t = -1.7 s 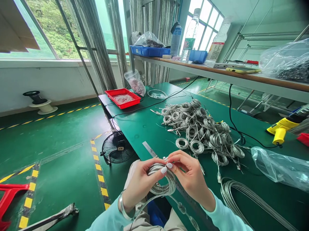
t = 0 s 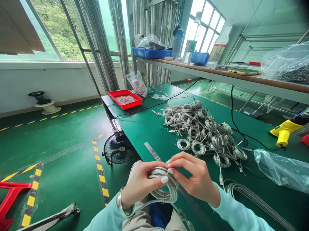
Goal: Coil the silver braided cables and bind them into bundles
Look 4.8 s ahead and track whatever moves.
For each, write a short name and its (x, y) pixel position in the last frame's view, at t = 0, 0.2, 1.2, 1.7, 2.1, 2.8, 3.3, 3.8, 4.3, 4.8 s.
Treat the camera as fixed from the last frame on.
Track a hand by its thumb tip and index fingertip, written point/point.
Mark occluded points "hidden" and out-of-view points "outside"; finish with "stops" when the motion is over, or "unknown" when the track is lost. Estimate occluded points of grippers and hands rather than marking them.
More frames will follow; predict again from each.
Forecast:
coiled silver braided cable: (163, 184) (163, 183) (162, 189) (162, 196) (164, 197) (163, 174) (163, 170) (162, 170) (160, 174) (163, 178)
right hand: (172, 169)/(169, 169) (174, 164)/(170, 168) (175, 168)/(166, 165) (174, 174)/(173, 177) (175, 183)/(175, 183) (172, 172)/(175, 182) (171, 166)/(175, 176) (171, 165)/(176, 175) (172, 167)/(173, 173) (178, 173)/(173, 171)

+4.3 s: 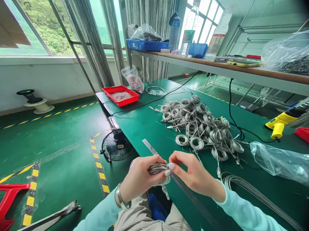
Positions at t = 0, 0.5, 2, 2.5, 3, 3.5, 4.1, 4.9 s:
coiled silver braided cable: (158, 172) (161, 177) (162, 188) (164, 175) (166, 179) (167, 185) stops
left hand: (168, 172)/(166, 169) (172, 177)/(167, 175) (175, 191)/(169, 183) (174, 182)/(171, 171) (174, 181)/(171, 171) (176, 188)/(169, 175) (176, 185)/(173, 173) (174, 172)/(172, 170)
right hand: (170, 164)/(172, 170) (177, 171)/(172, 169) (177, 179)/(175, 178) (174, 172)/(174, 170) (176, 162)/(173, 168) (176, 166)/(174, 169) (177, 165)/(174, 169) (180, 160)/(176, 161)

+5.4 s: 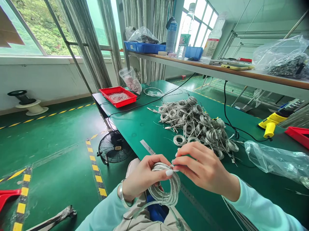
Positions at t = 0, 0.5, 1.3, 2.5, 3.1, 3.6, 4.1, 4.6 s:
coiled silver braided cable: (164, 184) (165, 184) (166, 171) (165, 174) (168, 191) (167, 180) (168, 181) (159, 169)
left hand: (175, 173)/(171, 171) (178, 181)/(173, 174) (170, 170)/(172, 166) (174, 176)/(174, 172) (184, 201)/(176, 188) (178, 188)/(176, 183) (174, 183)/(173, 176) (171, 174)/(176, 165)
right hand: (177, 165)/(175, 163) (175, 168)/(172, 172) (176, 160)/(180, 176) (181, 172)/(179, 171) (183, 179)/(178, 180) (182, 177)/(182, 179) (182, 177)/(184, 188) (172, 173)/(177, 174)

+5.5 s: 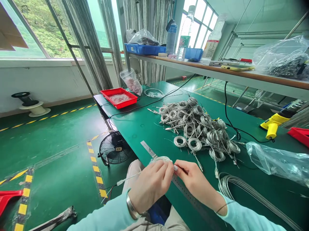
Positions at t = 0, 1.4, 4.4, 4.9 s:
coiled silver braided cable: (161, 166) (162, 163) (149, 136) (145, 136)
left hand: (172, 170)/(173, 166) (174, 174)/(177, 168) (127, 170)/(121, 167) (130, 174)/(133, 172)
right hand: (171, 166)/(180, 177) (176, 165)/(180, 180) (152, 136)/(152, 138) (146, 137)/(147, 138)

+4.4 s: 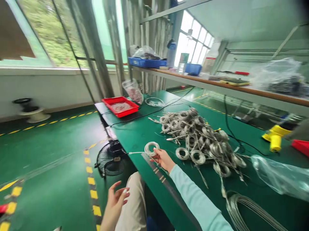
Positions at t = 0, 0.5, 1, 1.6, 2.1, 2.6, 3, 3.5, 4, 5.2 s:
coiled silver braided cable: (152, 149) (147, 148) (147, 148) (147, 154) (150, 155) (149, 150) stops
left hand: (127, 188)/(120, 184) (131, 193)/(134, 190) (156, 177)/(162, 170) (144, 165)/(149, 154) (147, 161)/(147, 158) (148, 179)/(153, 170) (148, 183)/(153, 173) (147, 184)/(155, 174) (154, 173)/(156, 176) (157, 176)/(158, 182)
right hand: (154, 149)/(154, 151) (148, 149)/(149, 149) (148, 148)/(149, 150) (147, 149)/(148, 151) (148, 146)/(150, 151) stops

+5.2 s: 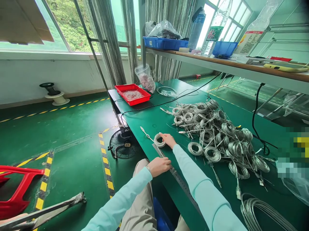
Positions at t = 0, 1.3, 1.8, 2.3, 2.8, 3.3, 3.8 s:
coiled silver braided cable: (160, 140) (163, 160) (167, 167) (167, 173) (166, 164) (161, 143) (159, 139)
left hand: (168, 166)/(169, 171) (167, 161)/(170, 157) (165, 164)/(170, 161) (157, 168)/(168, 167) (158, 164)/(166, 163) (157, 138)/(156, 138) (146, 140)/(148, 136)
right hand: (160, 133)/(161, 139) (165, 186)/(160, 188) (169, 194)/(164, 200) (171, 198)/(161, 202) (174, 171)/(164, 160) (162, 145)/(163, 147) (159, 141)/(160, 144)

